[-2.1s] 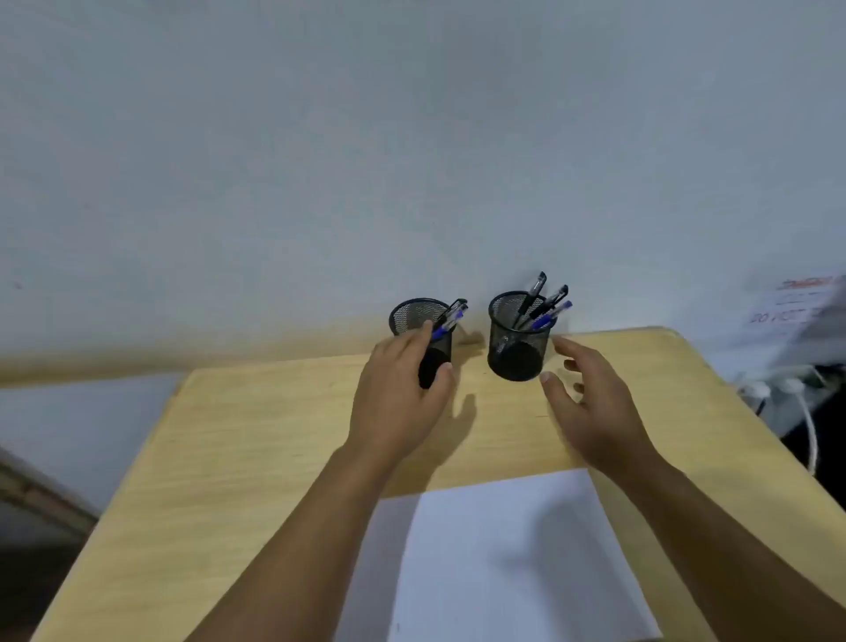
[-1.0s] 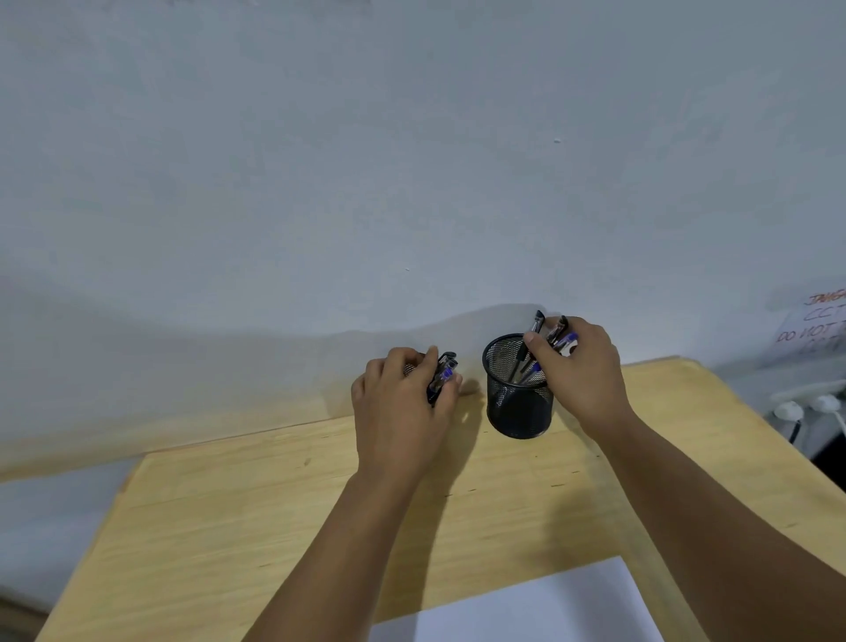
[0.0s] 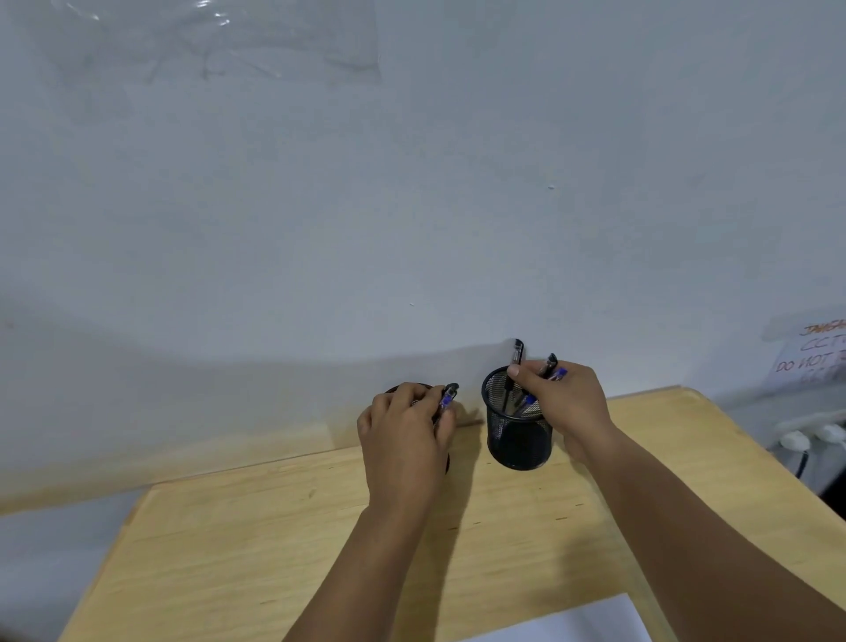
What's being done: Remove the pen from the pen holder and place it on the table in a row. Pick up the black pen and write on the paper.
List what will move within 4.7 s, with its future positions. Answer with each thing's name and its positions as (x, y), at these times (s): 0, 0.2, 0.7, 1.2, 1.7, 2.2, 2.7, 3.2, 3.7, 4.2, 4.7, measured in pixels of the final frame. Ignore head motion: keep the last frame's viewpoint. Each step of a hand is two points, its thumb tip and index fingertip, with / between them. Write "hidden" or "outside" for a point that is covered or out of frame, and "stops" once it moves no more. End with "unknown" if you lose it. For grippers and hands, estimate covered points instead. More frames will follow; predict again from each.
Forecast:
black pen with clear barrel: (512, 373) (519, 371) (540, 355) (438, 436) outside outside outside outside outside outside outside
blue pen with clear barrel: (537, 393) (548, 393) (590, 370) (504, 479) outside outside outside stops
bunch of black and blue pens: (444, 401) (442, 399) (439, 370) (326, 482) outside outside outside stops
black pen with barcode label: (541, 377) (552, 374) (594, 350) (477, 523) outside outside outside stops
clear pen cap with black clip: (517, 351) (527, 347) (560, 319) (460, 381) (261, 641) outside outside outside outside outside outside
clear pen cap with blue clip: (558, 376) (566, 374) (598, 358) (512, 418) (320, 623) outside outside stops
left hand: (445, 403)/(444, 397) (439, 400)/(440, 398) (436, 366)/(445, 368) (363, 425)/(386, 430) outside outside outside outside outside outside outside
right hand: (508, 365)/(512, 367) (523, 363)/(521, 358) (554, 336)/(543, 328) (461, 403)/(441, 398) outside outside outside outside outside outside outside

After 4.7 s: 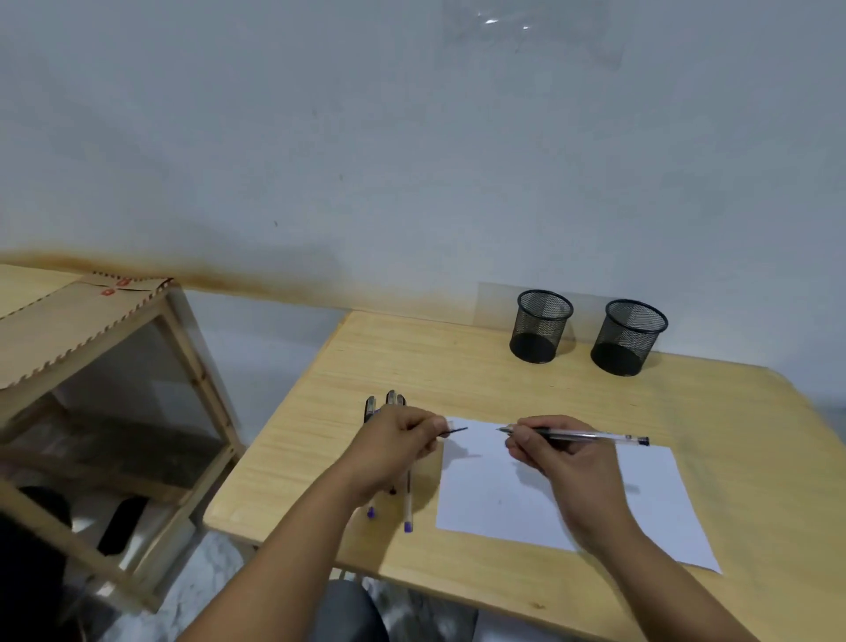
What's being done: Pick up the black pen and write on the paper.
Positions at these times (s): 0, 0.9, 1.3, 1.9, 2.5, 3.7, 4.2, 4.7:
black pen with clear barrel: (575, 436) (570, 443) (593, 449) (610, 443) (585, 434) (546, 412) stops
clear pen cap with black clip: (451, 432) (442, 399) stops
left hand: (445, 416)/(449, 441) (443, 390)/(440, 384) (476, 474)/(476, 453) (505, 505)/(498, 471) stops
right hand: (517, 430)/(517, 425) (521, 433)/(523, 428) (540, 436)/(542, 434) (558, 433)/(561, 424) (532, 429)/(538, 426) (507, 413)/(513, 420) stops

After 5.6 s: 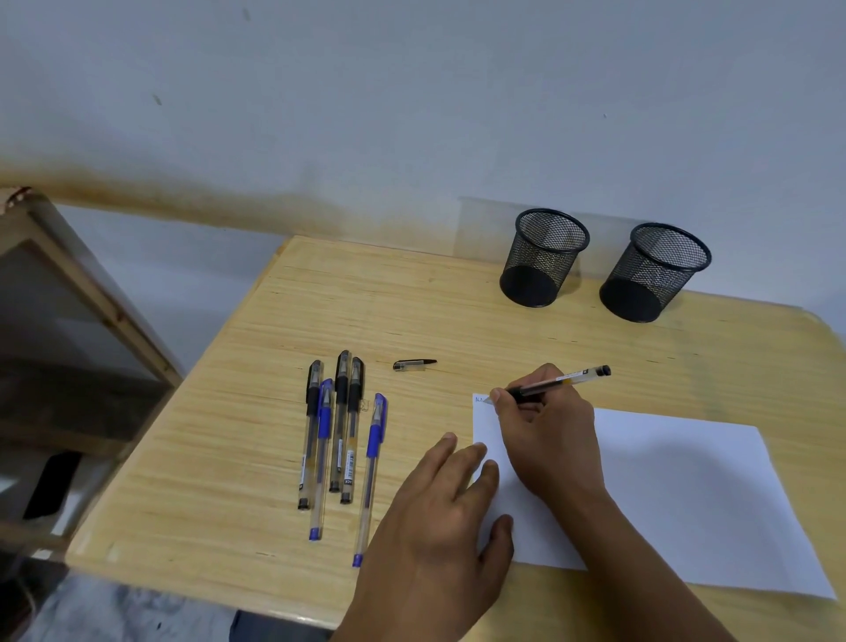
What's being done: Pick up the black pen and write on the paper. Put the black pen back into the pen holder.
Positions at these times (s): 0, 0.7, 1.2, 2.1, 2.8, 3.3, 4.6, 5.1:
black pen with clear barrel: (549, 385) (549, 383) (563, 385) (644, 426) (693, 435) (680, 439) (655, 473) (646, 380)
clear pen cap with black clip: (414, 363) (414, 363) (414, 363) (414, 363) (442, 366) (535, 425) (551, 460) (577, 416)
left hand: (505, 517)/(494, 466) (504, 513)/(491, 465) (504, 516)/(492, 466) (482, 420)/(478, 399) (443, 360)/(444, 356) (520, 439)/(531, 430) (556, 465)/(565, 462) (590, 425)/(582, 406)
right hand: (497, 390)/(508, 396) (499, 387)/(509, 394) (510, 384)/(517, 394) (578, 415)/(573, 420) (616, 426)/(614, 431) (597, 439)/(605, 432) (574, 476)/(580, 465) (610, 407)/(626, 397)

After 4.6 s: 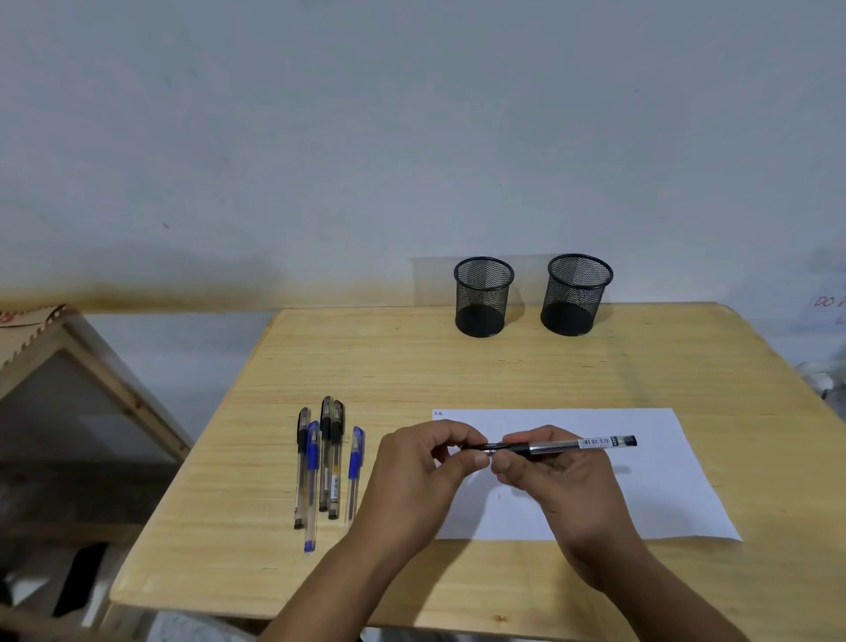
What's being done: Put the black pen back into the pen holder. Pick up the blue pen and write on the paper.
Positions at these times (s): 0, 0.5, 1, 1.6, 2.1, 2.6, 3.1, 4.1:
black pen with clear barrel: (555, 446) (540, 377) (535, 304) (509, 274) (497, 280) stops
blue pen with clear barrel: (354, 477) (354, 477) (354, 477) (354, 477) (354, 477) (354, 477) (367, 491) (443, 458)
clear pen cap with black clip: (480, 450) (497, 414) hidden hidden (517, 267) stops
clear pen cap with blue clip: (358, 439) (358, 439) hidden hidden hidden hidden (353, 441) (420, 458)
left hand: (483, 453)/(486, 448) (506, 418)/(499, 405) (477, 330)/(454, 312) (492, 310)/(467, 292) (491, 311)/(468, 293) (431, 338)/(428, 328) (351, 419)/(376, 413) (418, 442)/(429, 441)
right hand: (496, 459)/(502, 450) (517, 401)/(532, 392) (560, 324)/(554, 317) (525, 260)/(520, 264) (502, 271)/(510, 259) (491, 348)/(494, 339) (348, 474)/(359, 471) (440, 461)/(434, 464)

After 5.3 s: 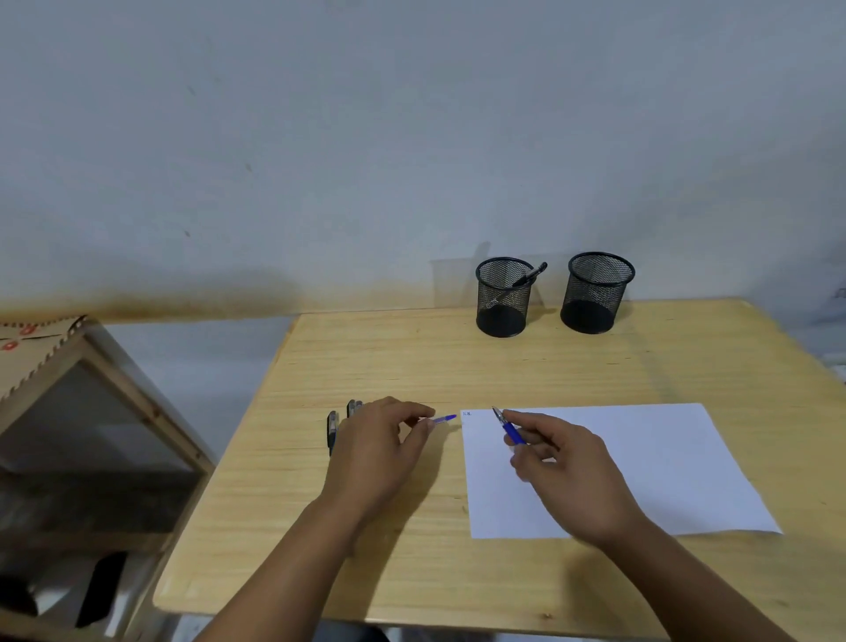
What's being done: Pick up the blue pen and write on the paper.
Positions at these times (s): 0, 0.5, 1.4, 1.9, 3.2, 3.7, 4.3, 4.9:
blue pen with clear barrel: (514, 436) (534, 472) (542, 392) (533, 389) stops
clear pen cap with blue clip: (443, 420) (420, 417) stops
left hand: (430, 416)/(436, 412) (415, 424)/(416, 421) (500, 494)/(482, 453) stops
right hand: (524, 450)/(501, 419) (521, 441)/(511, 425) (500, 399)/(503, 387) (492, 396)/(501, 398) stops

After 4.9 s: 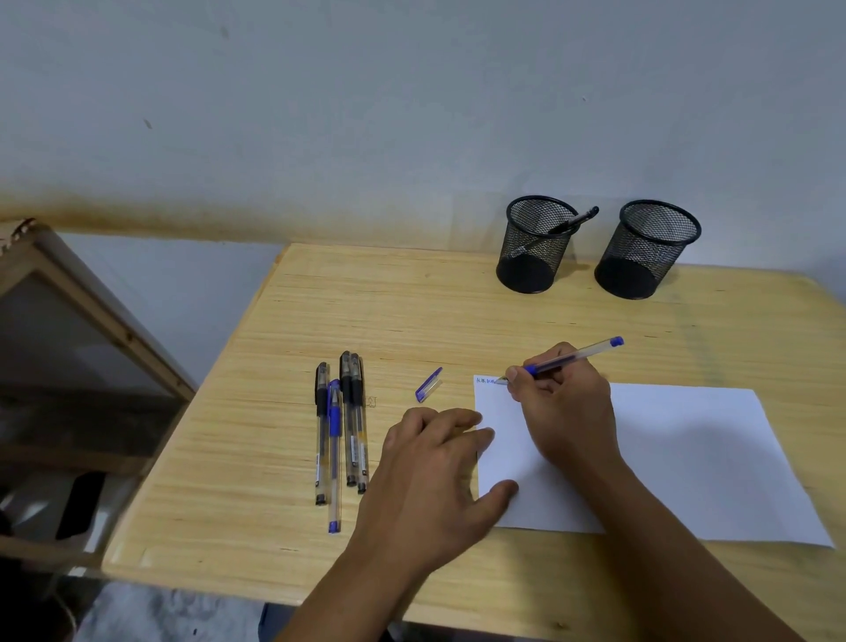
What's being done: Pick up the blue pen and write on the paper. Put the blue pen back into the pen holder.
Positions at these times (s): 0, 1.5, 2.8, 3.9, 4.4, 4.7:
blue pen with clear barrel: (562, 360) (685, 451) (635, 451) (630, 404) (634, 274) (626, 225)
clear pen cap with blue clip: (428, 385) (431, 386) (544, 454) (559, 421) (661, 336) (685, 230)
left hand: (515, 480)/(496, 427) (426, 382)/(433, 383) (536, 456)/(551, 449) (555, 430)/(558, 417) (541, 294)/(523, 277) (549, 280)/(511, 246)
right hand: (513, 368)/(526, 372) (611, 449)/(619, 459) (567, 457)/(578, 450) (575, 418)/(584, 411) (646, 300)/(646, 291) (660, 221)/(641, 225)

